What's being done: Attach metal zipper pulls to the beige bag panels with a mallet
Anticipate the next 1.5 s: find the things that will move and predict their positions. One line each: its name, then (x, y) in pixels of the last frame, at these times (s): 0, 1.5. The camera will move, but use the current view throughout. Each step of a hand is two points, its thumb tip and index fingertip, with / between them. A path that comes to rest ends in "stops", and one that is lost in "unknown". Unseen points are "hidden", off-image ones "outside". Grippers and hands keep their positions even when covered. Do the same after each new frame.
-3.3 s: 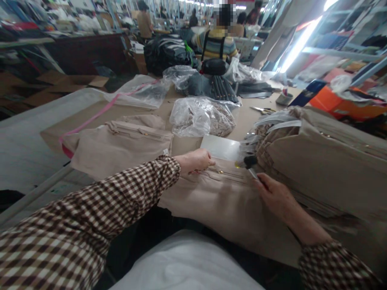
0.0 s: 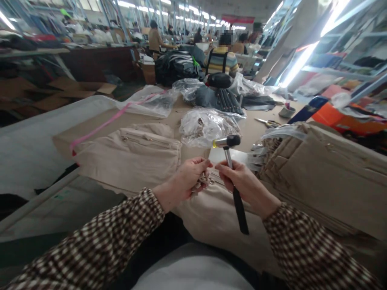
black-handled mallet: (233, 179) (272, 205)
bunch of zipper pulls: (201, 180) (231, 194)
beige bag panel: (221, 217) (238, 225)
left hand: (212, 161)/(211, 166) (256, 188)/(249, 190)
right hand: (214, 167)/(215, 171) (251, 189)/(250, 193)

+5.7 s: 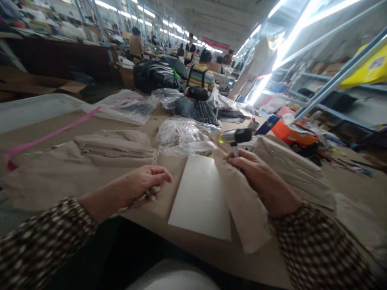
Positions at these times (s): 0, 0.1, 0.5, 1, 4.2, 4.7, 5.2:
black-handled mallet: (237, 156) (211, 197) (204, 202) (228, 197) (216, 155) (262, 149) (275, 148)
bunch of zipper pulls: (148, 194) (154, 193) (181, 197) (193, 191) hidden (109, 202) (120, 205)
beige bag panel: (245, 201) (211, 225) (190, 236) (199, 228) (90, 174) stops
beige bag panel: (293, 171) (293, 171) (293, 171) (293, 171) (293, 171) (273, 176) (270, 179)
left hand: (172, 176)/(169, 182) (175, 173)/(173, 179) (196, 168)/(194, 179) (213, 177)/(207, 181) unknown
right hand: (229, 162)/(227, 163) (193, 178)/(194, 180) (186, 182)/(191, 185) (209, 181)/(210, 182) (202, 154)/(205, 159) (254, 148)/(256, 151) (261, 146)/(262, 151)

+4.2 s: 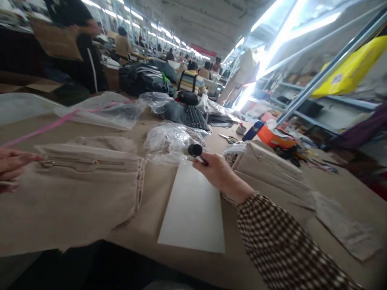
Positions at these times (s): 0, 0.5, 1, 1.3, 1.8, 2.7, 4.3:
black-handled mallet: (207, 164) (250, 154) (263, 156) (187, 224) (204, 223) (226, 213) (243, 210)
bunch of zipper pulls: hidden (82, 228) (96, 234) (140, 221) (182, 208) hidden hidden
beige bag panel: (275, 177) (261, 181) (260, 188) (176, 254) (189, 254) (200, 240) (190, 230)
right hand: (192, 163)/(196, 168) (242, 153)/(244, 156) (250, 154)/(251, 158) (169, 197)/(168, 200) (186, 196)/(187, 199) (206, 199)/(207, 201) (230, 209)/(232, 210)

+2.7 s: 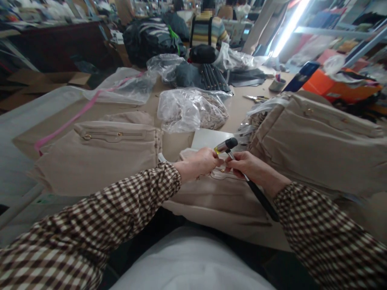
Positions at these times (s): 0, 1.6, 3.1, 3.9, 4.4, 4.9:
black-handled mallet: (248, 179) (270, 177) (294, 132) outside (218, 176) (235, 173)
bunch of zipper pulls: hidden hidden hidden (149, 175) (170, 168) (200, 172)
beige bag panel: (218, 200) (209, 190) (100, 157) stops
beige bag panel: (330, 145) (330, 145) (330, 145) (354, 161) (196, 211) (207, 211)
left hand: (224, 163)/(222, 168) (193, 155)/(191, 157) unknown
right hand: (225, 164)/(226, 167) (254, 175)/(257, 177) (270, 121)/(273, 128) (369, 94)/(359, 101) (191, 154)/(194, 157) (212, 150)/(215, 157)

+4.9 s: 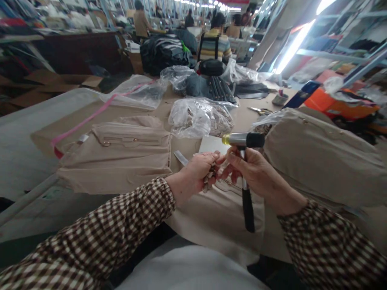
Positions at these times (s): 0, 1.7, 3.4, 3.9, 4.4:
black-handled mallet: (246, 179) (264, 187) (198, 143) (325, 134) (318, 134)
beige bag panel: (219, 213) (218, 209) (116, 155) stops
beige bag panel: (327, 157) (327, 157) (327, 157) (316, 161) (318, 162)
left hand: (223, 155)/(223, 162) (222, 177)/(221, 179) unknown
right hand: (225, 157)/(226, 163) (249, 179)/(248, 187) (175, 132)/(176, 133) (277, 127)/(270, 128) (295, 128)/(294, 137)

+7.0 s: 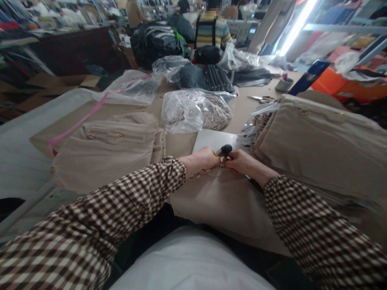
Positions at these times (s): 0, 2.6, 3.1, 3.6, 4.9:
black-handled mallet: (237, 163) (281, 128) (315, 122) (249, 141) (236, 178)
bunch of zipper pulls: (204, 172) hidden (141, 182) (151, 177) (203, 178)
beige bag panel: (221, 201) (94, 156) stops
beige bag panel: (327, 149) (327, 149) (319, 149) (234, 205) (208, 207)
right hand: (224, 164)/(224, 164) (252, 121)/(253, 127) (292, 115)/(291, 124) (223, 145)/(222, 144) (221, 155)/(224, 162)

